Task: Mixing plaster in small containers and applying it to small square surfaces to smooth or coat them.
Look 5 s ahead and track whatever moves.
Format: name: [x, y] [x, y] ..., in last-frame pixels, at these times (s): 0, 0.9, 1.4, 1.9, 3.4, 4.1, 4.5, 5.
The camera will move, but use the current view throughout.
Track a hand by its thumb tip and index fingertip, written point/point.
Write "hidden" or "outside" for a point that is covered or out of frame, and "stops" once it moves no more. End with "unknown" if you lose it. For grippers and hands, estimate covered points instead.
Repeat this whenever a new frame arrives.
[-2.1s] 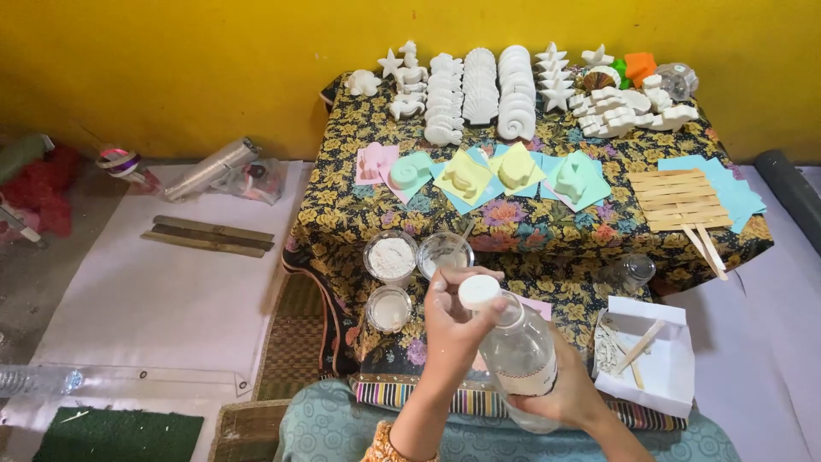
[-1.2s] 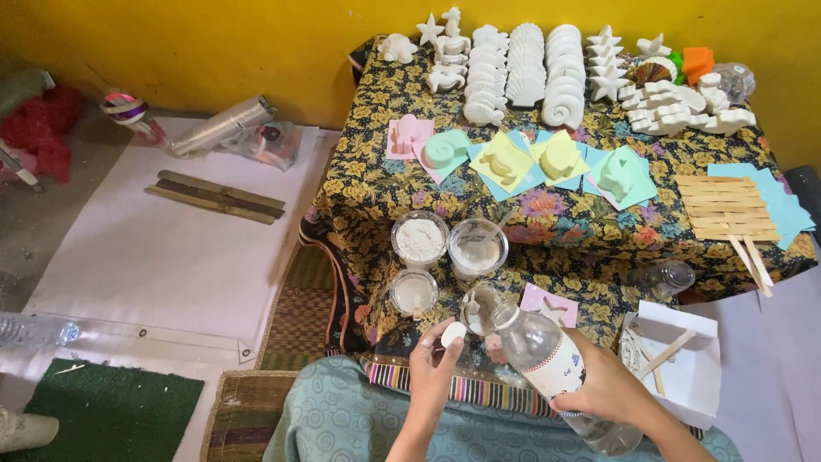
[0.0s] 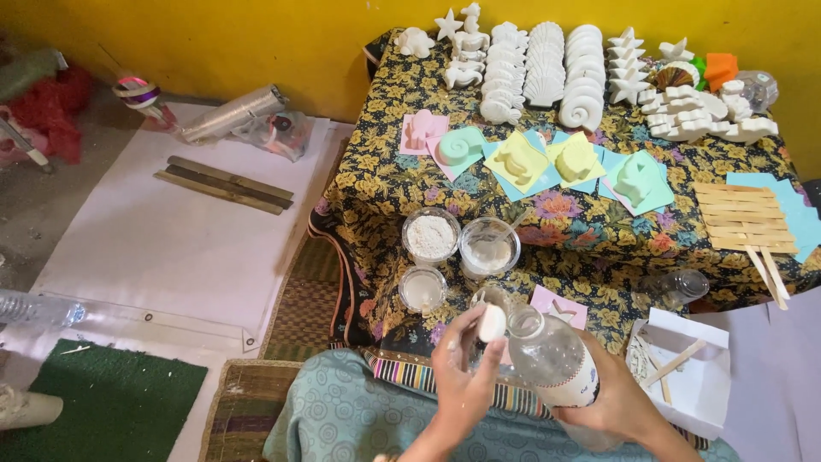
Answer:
clear plastic water bottle: [562, 371] [554, 378] [558, 372] [531, 319] [391, 122] stops
white bottle cap: [491, 323] [463, 343] [473, 334] [505, 248] [383, 47] stops
small plaster-coated mixing cup: [491, 305] [491, 305] [491, 305] [491, 305] [491, 305] [486, 319] [500, 344] [523, 331]
small metal spoon: hidden hidden hidden hidden hidden [481, 323] [495, 338] [524, 323]
left hand: [503, 342]/[485, 308] [470, 357]/[464, 343] [480, 353]/[469, 335] [521, 283]/[516, 258] [413, 126]/[337, 58] [493, 343]/[481, 300] [500, 348]/[497, 321] [525, 353]/[517, 305]
right hand: [555, 413]/[559, 335] [560, 416]/[559, 348] [555, 412]/[562, 336] [525, 364]/[525, 278] [424, 183]/[447, 117] [493, 334]/[486, 333] [518, 359]/[500, 354] [534, 347]/[523, 334]

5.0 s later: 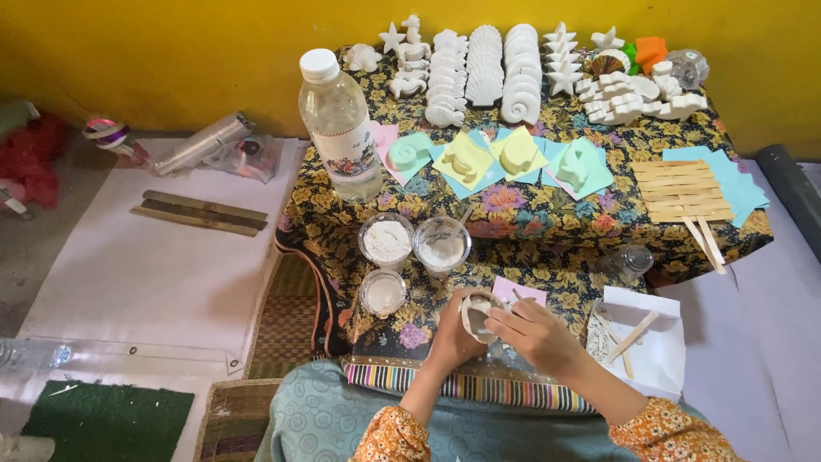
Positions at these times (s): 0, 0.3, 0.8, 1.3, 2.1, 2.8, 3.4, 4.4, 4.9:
small plaster-coated mixing cup: [481, 316] [475, 320] [474, 323] stops
small metal spoon: [488, 309] [489, 324] [474, 324] [478, 330] [476, 337] [491, 323] [496, 321] stops
right hand: [499, 331]/[487, 320] [508, 345]/[493, 332] [490, 342]/[474, 337] [502, 350]/[479, 346] [498, 337]/[478, 355] [509, 331]/[491, 340] [515, 336]/[497, 330] [509, 318]/[496, 324] [511, 344]/[495, 336]

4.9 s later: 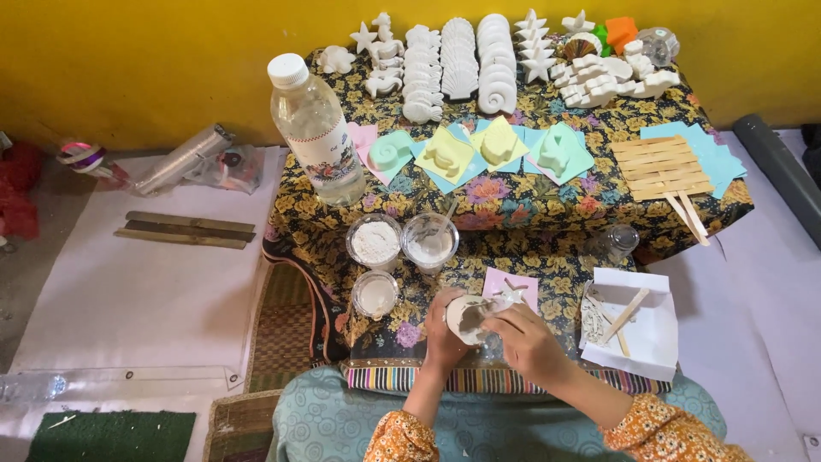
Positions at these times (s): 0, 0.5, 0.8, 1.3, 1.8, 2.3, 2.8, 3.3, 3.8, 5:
small plaster-coated mixing cup: [470, 320] [468, 318] [461, 319] [468, 319] [472, 315] [470, 318] [462, 314] [473, 318] [466, 317] [447, 320]
small metal spoon: [488, 308] [473, 315] [474, 319] [467, 328] [473, 308] [483, 313] [466, 317] [474, 320] [483, 302] [439, 301]
left hand: [484, 317]/[461, 292] [486, 321]/[463, 289] [492, 325]/[463, 291] [490, 325]/[468, 288] [500, 326]/[472, 285] [490, 322]/[466, 289] [490, 324]/[470, 290] [493, 327]/[472, 295] [478, 336]/[462, 295] [445, 299]/[449, 284]
right hand: [500, 333]/[484, 326] [489, 331]/[472, 324] [489, 315]/[479, 336] [481, 326]/[470, 349] [485, 301]/[472, 314] [509, 308]/[482, 326] [485, 323]/[469, 343] [498, 315]/[483, 331] [493, 302]/[483, 305] [392, 272]/[392, 272]

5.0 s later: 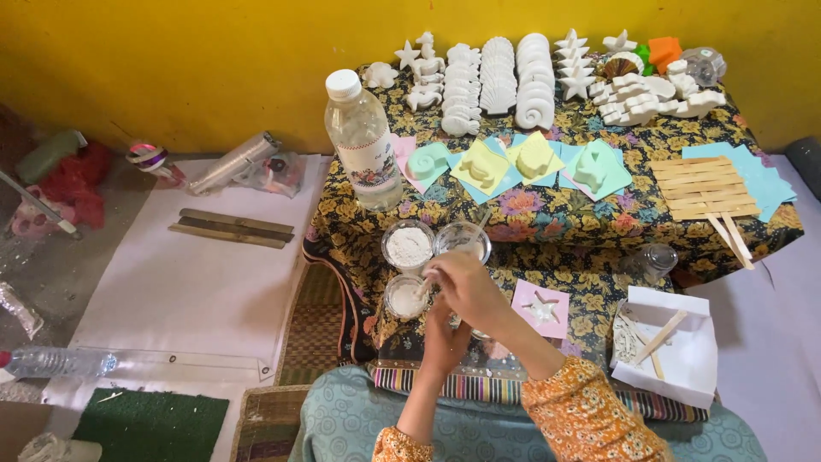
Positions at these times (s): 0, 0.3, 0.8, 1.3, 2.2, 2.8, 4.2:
small plaster-coated mixing cup: [477, 326] [491, 315] stops
small metal spoon: [471, 306] [461, 306] [467, 302] [469, 303] [466, 301] [470, 302] [472, 324]
short wooden craft stick: [425, 287] [511, 294] [506, 305] [501, 318] [496, 320] [503, 311] [493, 303]
left hand: [477, 305]/[480, 290] [479, 296]/[481, 294] [482, 287]/[486, 288] [477, 285]/[487, 294] [473, 284]/[483, 293] [477, 284]/[486, 294] [469, 332]/[475, 322]
right hand: [426, 275]/[425, 275] [529, 281]/[521, 288] [521, 300]/[513, 309] [506, 305]/[495, 317] [500, 308]/[493, 314] [504, 302]/[501, 311] [511, 303]/[510, 294]

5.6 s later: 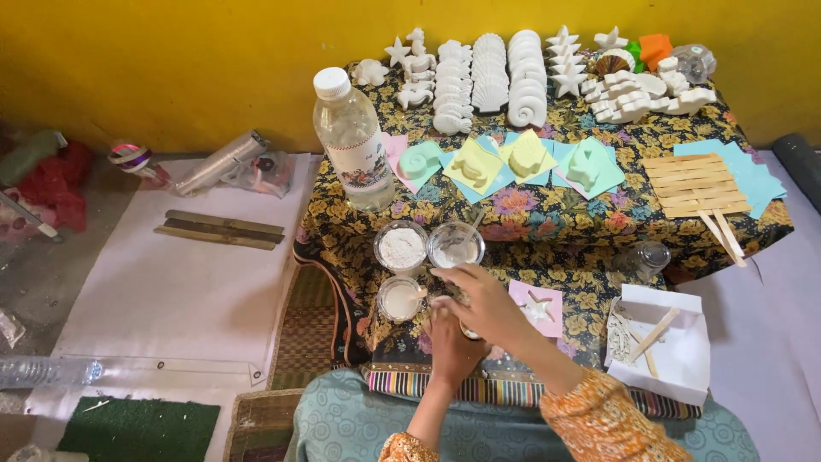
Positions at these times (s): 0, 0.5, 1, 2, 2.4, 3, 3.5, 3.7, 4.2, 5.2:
small plaster-coated mixing cup: [471, 323] [489, 317] [489, 316] [493, 318] [490, 319] stops
left hand: [491, 334]/[466, 312] [508, 324]/[483, 287] [504, 324]/[485, 290] [509, 327]/[495, 289] [508, 331]/[482, 282] [505, 321]/[482, 282] [508, 324]/[483, 282] [507, 330]/[486, 285] [502, 323]/[482, 283] [510, 334]/[485, 288]
right hand: [443, 301]/[434, 271] [504, 312]/[509, 315] [507, 325]/[524, 342] [510, 323]/[506, 329] [508, 323]/[519, 324] [508, 314]/[525, 327] [514, 323]/[524, 335] [514, 326]/[525, 333] [503, 318]/[506, 327] [501, 320]/[506, 333]

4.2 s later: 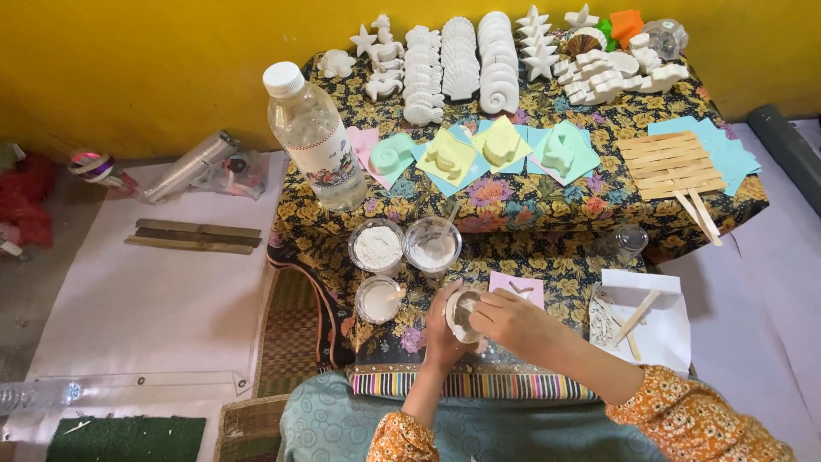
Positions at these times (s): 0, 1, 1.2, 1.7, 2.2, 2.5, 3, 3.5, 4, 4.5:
small metal spoon: [472, 308] [465, 318] [474, 322] [477, 324] [469, 326] [474, 319] [505, 327] [492, 324] [507, 297] [496, 290]
right hand: [481, 316]/[484, 325] [479, 318]/[484, 332] [487, 321]/[495, 332] [486, 305]/[493, 328] [487, 316]/[485, 336] [495, 309]/[487, 332] [494, 330]/[503, 332] [510, 332]/[515, 322] [522, 296]/[531, 303] [419, 281]/[430, 234]

